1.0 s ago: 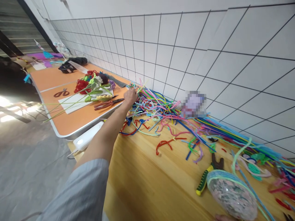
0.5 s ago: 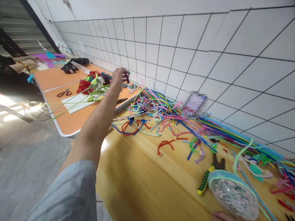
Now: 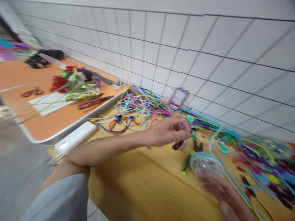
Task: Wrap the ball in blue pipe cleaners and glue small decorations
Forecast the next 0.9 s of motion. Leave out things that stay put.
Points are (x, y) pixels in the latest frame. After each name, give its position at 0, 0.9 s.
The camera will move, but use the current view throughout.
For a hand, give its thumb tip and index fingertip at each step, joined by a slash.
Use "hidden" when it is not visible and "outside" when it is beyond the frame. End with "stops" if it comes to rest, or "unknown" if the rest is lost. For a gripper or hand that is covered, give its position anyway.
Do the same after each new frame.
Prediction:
dark purple tassel: (177, 145) (294, 216)
left hand: (193, 135)/(187, 136) (207, 160)/(234, 148)

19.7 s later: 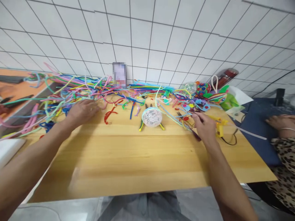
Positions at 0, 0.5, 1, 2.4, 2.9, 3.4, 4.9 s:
small red disc: hidden hidden hidden (165, 139) (160, 140) (156, 142) (157, 143)
dark purple tassel: (197, 136) (197, 136) (182, 134) (149, 138) (144, 143) hidden hidden
dark purple tassel: (201, 118) (191, 124) stops
left hand: (99, 107)/(99, 107) (149, 158)/(149, 159) (154, 164)/(154, 164) (155, 152)/(158, 136) (151, 146)/(153, 149) (152, 148)/(152, 151) (152, 148)/(155, 147)
right hand: (192, 114)/(189, 112) (194, 121)/(194, 122) (186, 128)/(187, 131) (167, 139)/(163, 138) (161, 140)/(158, 138) (160, 142)/(156, 140) unknown

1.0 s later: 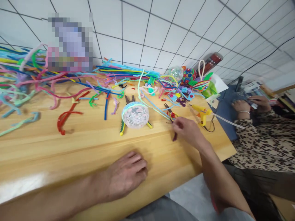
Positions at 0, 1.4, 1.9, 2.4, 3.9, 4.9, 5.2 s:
yellow hot glue gun: (202, 113) (202, 113) (202, 113) (202, 113) hidden (167, 164) (166, 166)
small red disc: hidden (157, 150) (149, 147) (144, 148) stops
dark purple tassel: (175, 136) (136, 160) (128, 162) hidden hidden hidden hidden
left hand: (144, 174)/(144, 174) (145, 167)/(148, 144) (139, 158)/(141, 160) (141, 158)/(140, 160) (139, 156)/(143, 154) stops
right hand: (176, 124)/(176, 126) (159, 149)/(155, 149) (150, 146)/(147, 143) (149, 146)/(143, 144) unknown

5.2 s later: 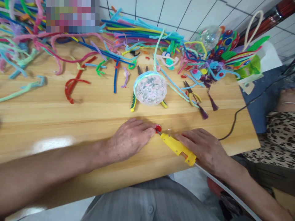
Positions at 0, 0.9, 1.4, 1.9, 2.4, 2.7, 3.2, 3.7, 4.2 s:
yellow hot glue gun: (179, 149) (179, 146) (178, 148) (178, 150) (180, 150) (183, 154) (177, 151) stops

